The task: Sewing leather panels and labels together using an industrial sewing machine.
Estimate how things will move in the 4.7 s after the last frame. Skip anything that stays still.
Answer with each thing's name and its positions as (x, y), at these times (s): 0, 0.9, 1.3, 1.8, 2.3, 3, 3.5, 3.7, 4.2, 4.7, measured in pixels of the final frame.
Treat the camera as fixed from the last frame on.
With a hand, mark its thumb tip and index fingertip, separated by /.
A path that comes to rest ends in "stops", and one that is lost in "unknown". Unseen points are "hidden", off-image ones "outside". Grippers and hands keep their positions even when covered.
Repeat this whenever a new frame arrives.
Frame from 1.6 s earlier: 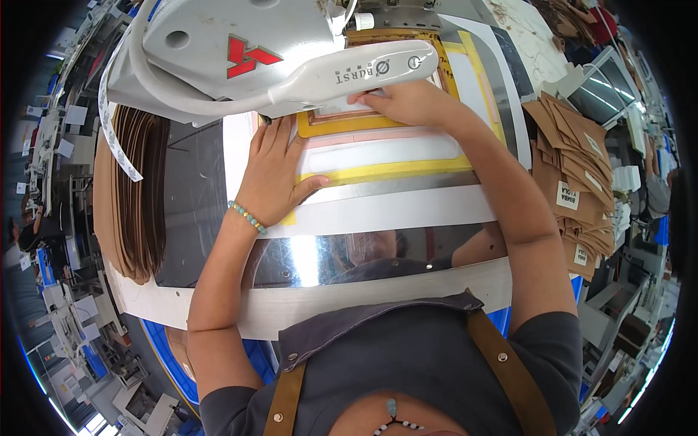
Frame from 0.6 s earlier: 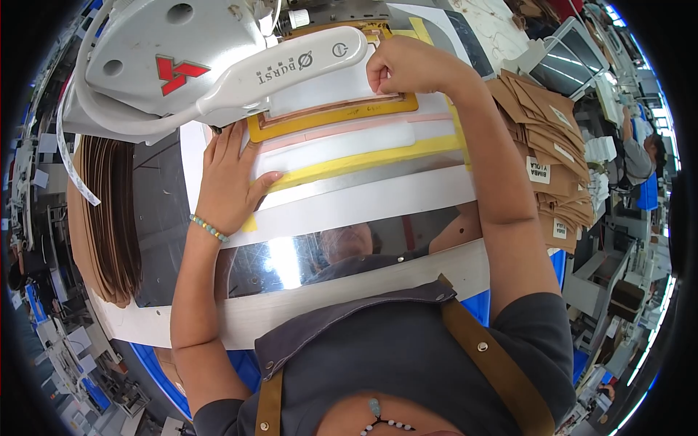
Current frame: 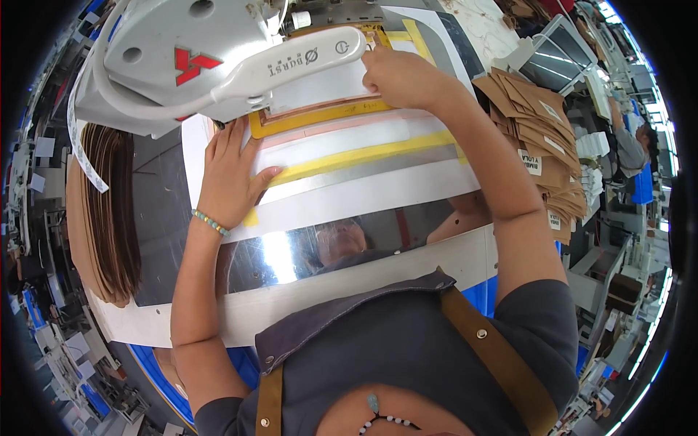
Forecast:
large brown leather panel: hidden hidden hidden (88, 217) (79, 211) (167, 191) (188, 166) (216, 143) (333, 82) (330, 85)
left hand: (278, 168)/(257, 127) (277, 161)/(254, 123) (144, 152)/(133, 143) (85, 201)/(86, 192) (80, 191)/(81, 193) (169, 265)/(165, 257) (150, 254)/(147, 247) (155, 219)/(154, 211) (228, 154)/(237, 133) (229, 168)/(233, 133)
right hand: (385, 84)/(384, 89) (327, 92)/(297, 93) (547, 374)/(521, 393) (558, 392)/(544, 408) (528, 350)/(516, 361) (255, 177)/(245, 176) (290, 162)/(286, 159) (324, 147)/(321, 144) (443, 114)/(440, 110) (427, 130)/(426, 100)

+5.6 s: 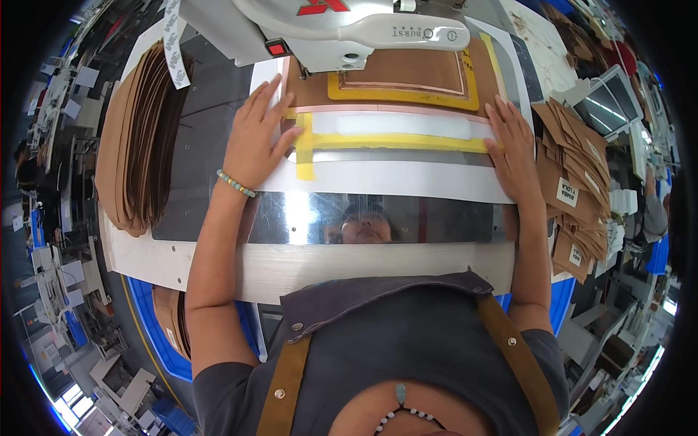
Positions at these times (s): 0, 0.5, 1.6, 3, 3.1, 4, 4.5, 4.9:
large brown leather panel: (395, 72) (466, 78) (456, 87) (433, 76) (435, 78) (441, 79) stops
small brown leather piece with white label: (567, 191) (567, 191) (564, 191) (388, 64) (388, 64) (375, 63) (381, 66) (386, 65)
left hand: (297, 128)/(294, 94) (280, 131)/(291, 100) (283, 127)/(292, 96) (301, 84)/(313, 64) (305, 82)/(318, 62) (329, 61)/(339, 43) (304, 63)/(317, 45) (291, 78)/(299, 56)
right hand: (487, 138)/(485, 110) (473, 140)/(474, 113) (581, 191)/(583, 189) (394, 64)/(388, 61) (390, 64)/(386, 62) (383, 66)/(379, 64) (367, 85)/(347, 83) (369, 85)/(342, 83)

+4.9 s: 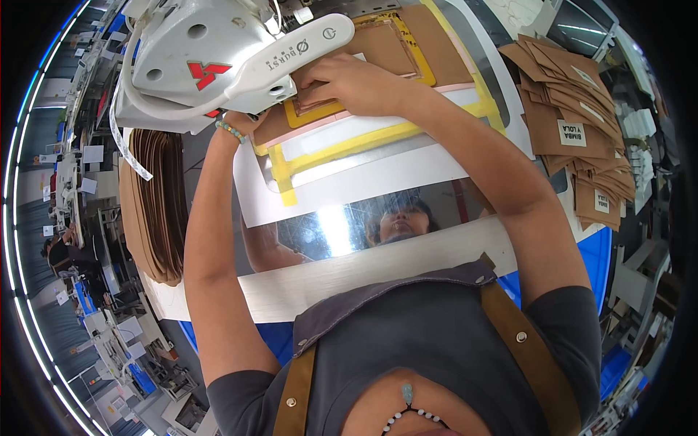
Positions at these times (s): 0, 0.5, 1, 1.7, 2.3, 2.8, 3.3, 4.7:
large brown leather panel: (354, 71) (354, 71) (354, 71) (354, 71) (358, 121) (357, 121) (357, 120) (291, 144)
small brown leather piece with white label: (347, 65) (348, 59) (350, 58) (353, 85) (366, 113) (370, 112) (370, 114) (320, 128)
left hand: (269, 108)/(269, 86) (274, 100)/(277, 76) (272, 85)/(276, 65) (267, 101)/(266, 86) (258, 145)/(266, 132) (326, 146)/(336, 120) (326, 147)/(332, 116) (346, 142)/(343, 115)
right hand: (329, 94)/(304, 102) (328, 93)/(306, 101) (324, 94)/(308, 100) (328, 81)/(305, 88) (332, 106)/(319, 114) (434, 93)/(419, 84) (434, 102)/(406, 84) (382, 108)/(354, 96)

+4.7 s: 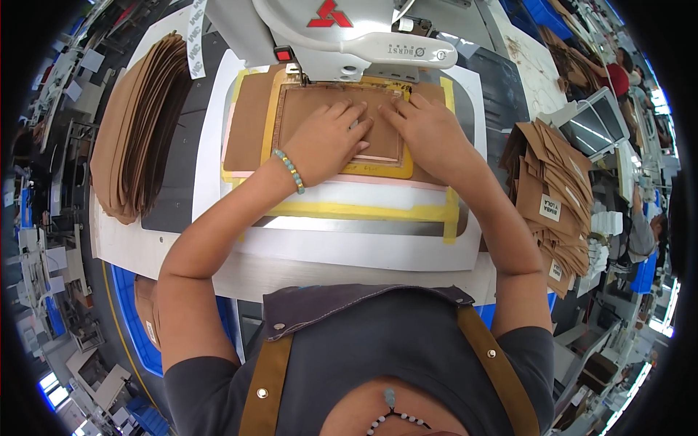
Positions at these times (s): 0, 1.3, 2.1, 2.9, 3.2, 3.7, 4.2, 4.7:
large brown leather panel: (336, 122) (291, 123) (291, 118) (296, 89) (298, 76) (295, 78) (295, 80) (353, 81)
small brown leather piece with white label: (337, 123) (292, 122) (289, 115) (290, 85) (293, 72) stops
left hand: (360, 145)/(368, 120) (291, 154)/(306, 134) (309, 165)/(331, 143) (320, 124)/(338, 106) (319, 107)/(331, 93) (235, 80)/(240, 64) (215, 85)/(210, 68) (260, 78)/(255, 86)
right hand: (406, 130)/(386, 109) (387, 153)/(365, 139) (363, 157)/(342, 142) (411, 118)/(398, 107) (411, 121)/(399, 110) (412, 122)/(399, 113) (409, 119)/(399, 108) (372, 152)/(365, 141)

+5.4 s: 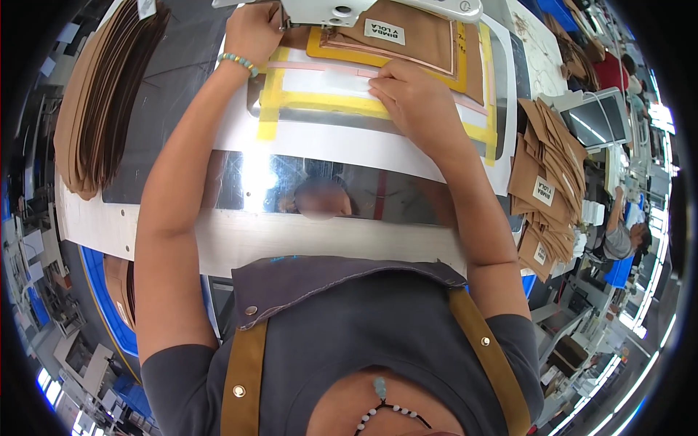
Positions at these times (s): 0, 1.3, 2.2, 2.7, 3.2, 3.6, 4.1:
large brown leather panel: (371, 35) (127, 287) (118, 286) (123, 291) (118, 286) stops
small brown leather piece with white label: (384, 32) (126, 298) (118, 294) (116, 292) (115, 290) (124, 281) (119, 282)
left hand: (272, 18)/(267, 14) (116, 310)/(106, 315) (81, 289)/(79, 286) (147, 288)/(115, 282) (97, 296)/(94, 297) (129, 271)/(114, 280) (134, 278)/(112, 283)
right hand: (376, 93)/(380, 91) (406, 79)/(395, 66) (495, 74)/(491, 70) (492, 81)/(489, 75) (494, 80)/(489, 70) (485, 81)/(479, 73) (479, 80)/(473, 71)

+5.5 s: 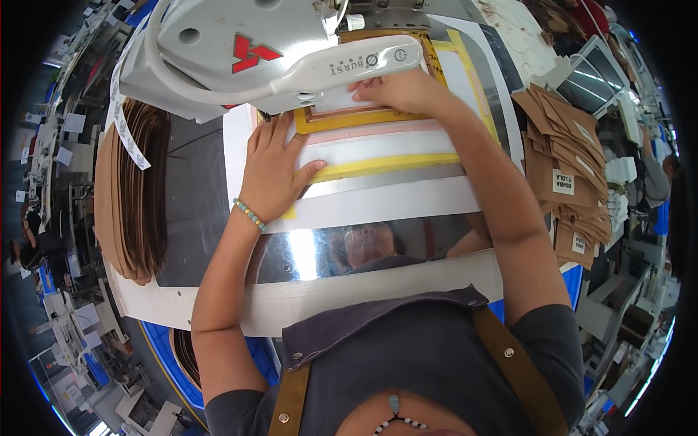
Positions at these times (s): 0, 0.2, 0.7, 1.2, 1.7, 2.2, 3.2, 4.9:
large brown leather panel: hidden hidden hidden hidden hidden hidden (103, 190) (228, 159)
left hand: (324, 163)/(305, 122) (320, 159)/(303, 123) (317, 160)/(299, 127) (318, 159)/(302, 125) (319, 156)/(303, 122) (322, 156)/(306, 124) (112, 165)/(112, 162) (183, 233)/(185, 217)
right hand: (360, 95)/(357, 93) (402, 81)/(398, 78) (419, 94)/(419, 92) (421, 91)/(423, 90) (428, 89)/(426, 94) (428, 91)/(425, 96) (416, 75)/(396, 70) (321, 178)/(318, 178)

